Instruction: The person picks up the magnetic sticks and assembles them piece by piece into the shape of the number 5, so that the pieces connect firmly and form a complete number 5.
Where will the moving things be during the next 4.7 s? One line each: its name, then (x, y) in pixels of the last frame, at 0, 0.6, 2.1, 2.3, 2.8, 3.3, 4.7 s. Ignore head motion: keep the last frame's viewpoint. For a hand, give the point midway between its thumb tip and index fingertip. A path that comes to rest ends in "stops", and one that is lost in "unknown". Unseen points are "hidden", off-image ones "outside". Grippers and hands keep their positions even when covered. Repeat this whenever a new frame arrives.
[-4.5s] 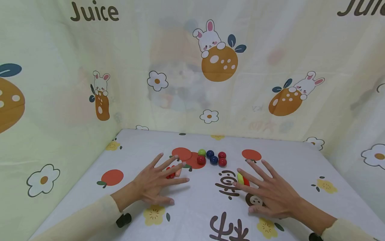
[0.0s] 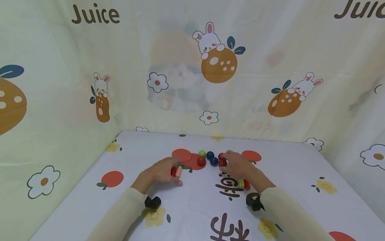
pink magnetic stick: (179, 171) (178, 171) (178, 171) (178, 171) (178, 172) (178, 172) (186, 168)
red magnetic ball: (222, 163) (222, 163) (220, 165) (220, 168) (220, 174) (218, 180) (219, 181)
right hand: (226, 163) (226, 163) (223, 166) (223, 167) (222, 174) (222, 180) (223, 181)

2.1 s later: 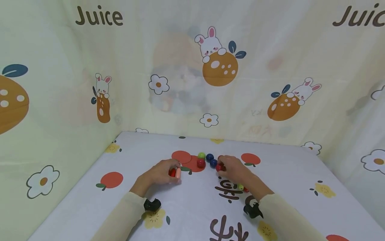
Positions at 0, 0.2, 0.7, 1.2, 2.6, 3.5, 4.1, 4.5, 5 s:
pink magnetic stick: (178, 173) (178, 173) (178, 173) (178, 173) (186, 170) (200, 173) (207, 177) (210, 180) (210, 180)
red magnetic ball: (220, 167) (220, 170) (219, 176) (218, 182) stops
left hand: (187, 172) (187, 173) (188, 173) (188, 173) (196, 171) (208, 173) (214, 177) (217, 179) (217, 179)
right hand: (223, 168) (222, 169) (222, 176) (222, 182) stops

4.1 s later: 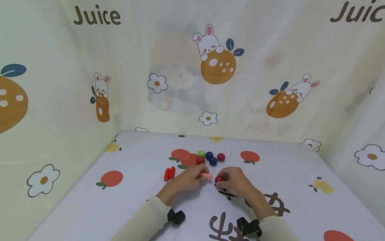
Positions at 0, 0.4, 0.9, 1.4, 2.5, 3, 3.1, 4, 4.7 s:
left hand: (213, 175) (216, 177) (216, 177) (216, 177) (215, 177) (213, 167) (211, 165) (209, 158) (209, 163)

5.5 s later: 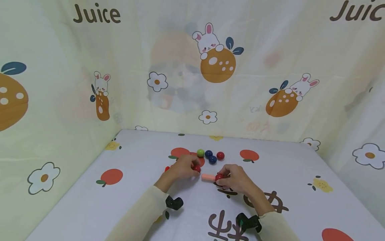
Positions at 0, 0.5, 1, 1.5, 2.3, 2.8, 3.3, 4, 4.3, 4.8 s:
left hand: (207, 168) (206, 173) (208, 173) (208, 172) (207, 173) (208, 173) (208, 172) (204, 163) (193, 159) (184, 163)

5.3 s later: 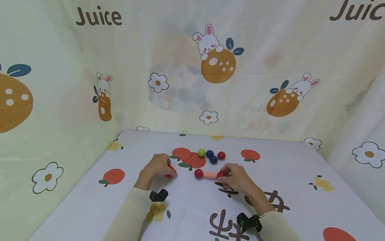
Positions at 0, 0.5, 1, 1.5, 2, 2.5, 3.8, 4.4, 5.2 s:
red magnetic stick: (171, 169) (174, 167) (186, 171) (193, 177) (196, 180) stops
left hand: (180, 168) (184, 167) (196, 173) (201, 177) (202, 178) (206, 174) (206, 168) stops
right hand: (224, 174) (224, 174) (223, 175) (223, 175) (222, 174) (222, 173) (222, 171) (230, 158) (224, 155)

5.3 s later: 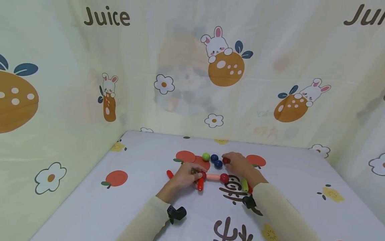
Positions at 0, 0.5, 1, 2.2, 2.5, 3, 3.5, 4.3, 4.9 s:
red magnetic ball: (226, 161) (227, 161) (227, 161) (214, 186) (210, 192) (205, 199) (200, 197) (199, 193) (199, 191)
right hand: (229, 160) (230, 161) (229, 159) (216, 184) (213, 191) (208, 197) (206, 197) (206, 193) (206, 192)

